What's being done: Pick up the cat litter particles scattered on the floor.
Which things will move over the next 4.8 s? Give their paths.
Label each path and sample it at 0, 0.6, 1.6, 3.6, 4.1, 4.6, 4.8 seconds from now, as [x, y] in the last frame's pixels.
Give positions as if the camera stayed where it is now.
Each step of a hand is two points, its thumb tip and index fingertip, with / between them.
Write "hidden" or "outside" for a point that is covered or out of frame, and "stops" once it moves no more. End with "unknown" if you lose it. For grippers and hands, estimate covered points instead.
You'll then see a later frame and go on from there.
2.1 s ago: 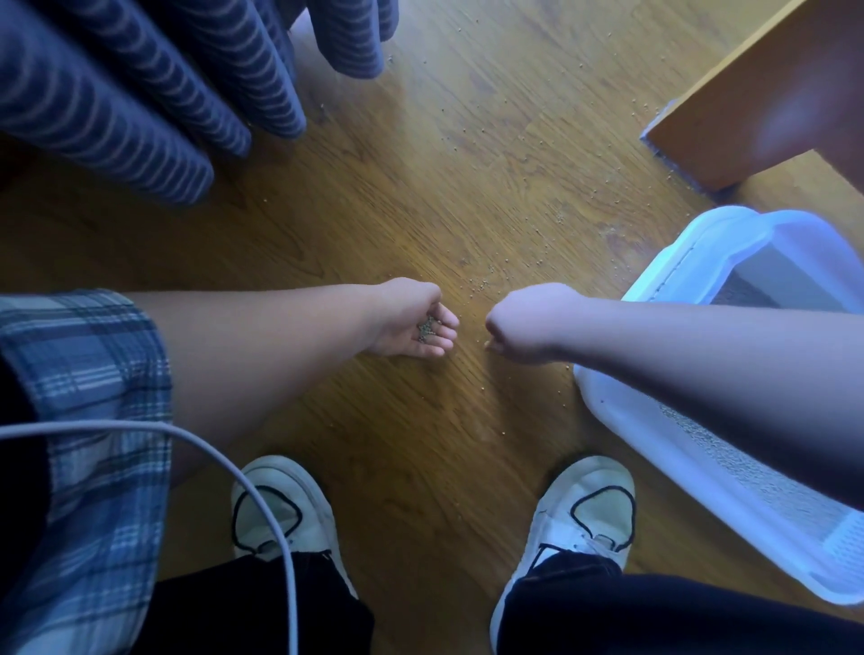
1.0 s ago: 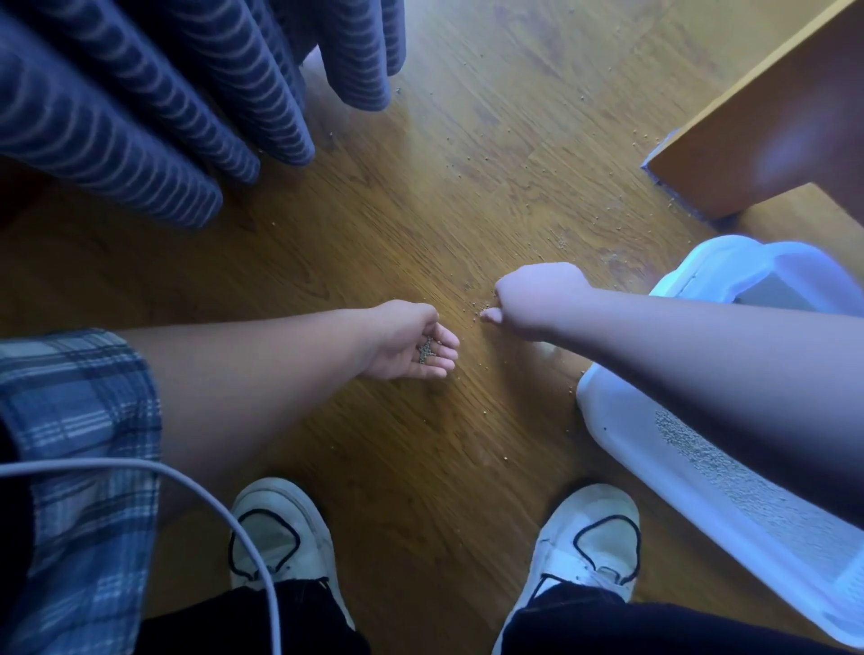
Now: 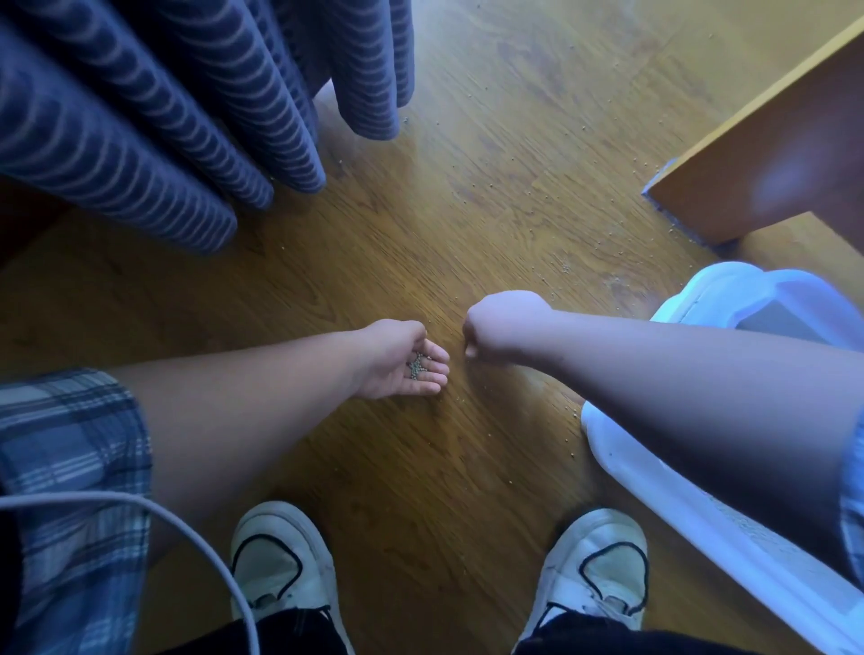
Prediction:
handful of cat litter particles: [416, 365] [429, 363] [414, 361] [410, 388] [414, 376] [413, 372] [423, 377]
left hand: [420, 342]/[443, 362] [433, 339]/[456, 358] [416, 337]/[442, 357] [420, 361]/[438, 383] [418, 355]/[441, 373] [416, 350]/[440, 368] [430, 349]/[451, 369]
right hand: [469, 349]/[487, 354] [524, 309]/[534, 322] [479, 351]/[491, 351] [440, 373]/[455, 386] unknown

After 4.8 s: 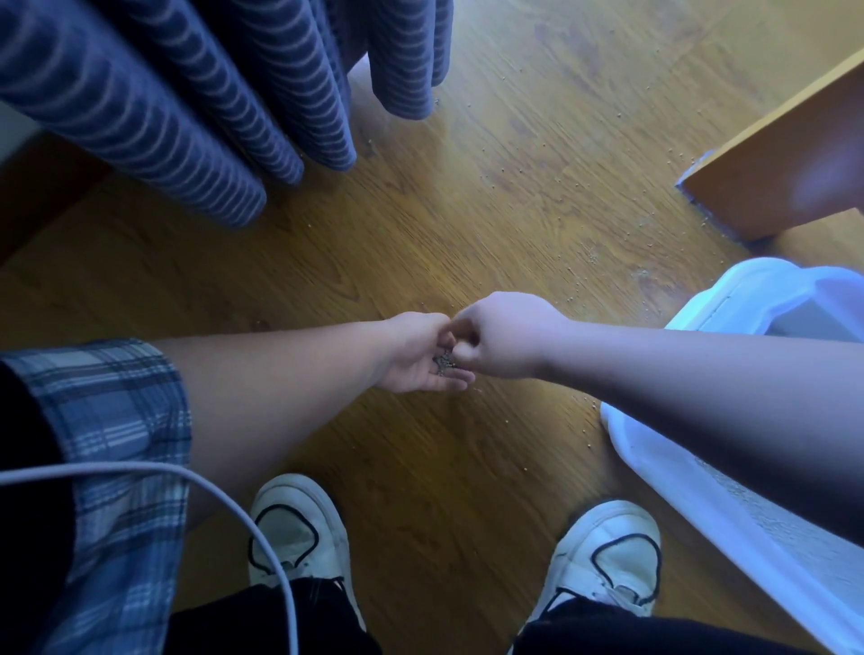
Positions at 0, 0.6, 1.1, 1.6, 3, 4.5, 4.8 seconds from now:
handful of cat litter particles: [444, 361] [431, 350] [415, 336] [392, 316] hidden hidden hidden
left hand: [452, 333]/[472, 354] [433, 326]/[456, 346] [454, 317]/[467, 326] [374, 281]/[410, 281] unknown
right hand: [457, 346]/[477, 351] [496, 324]/[505, 336] [450, 337]/[456, 340] [507, 338]/[465, 240] unknown

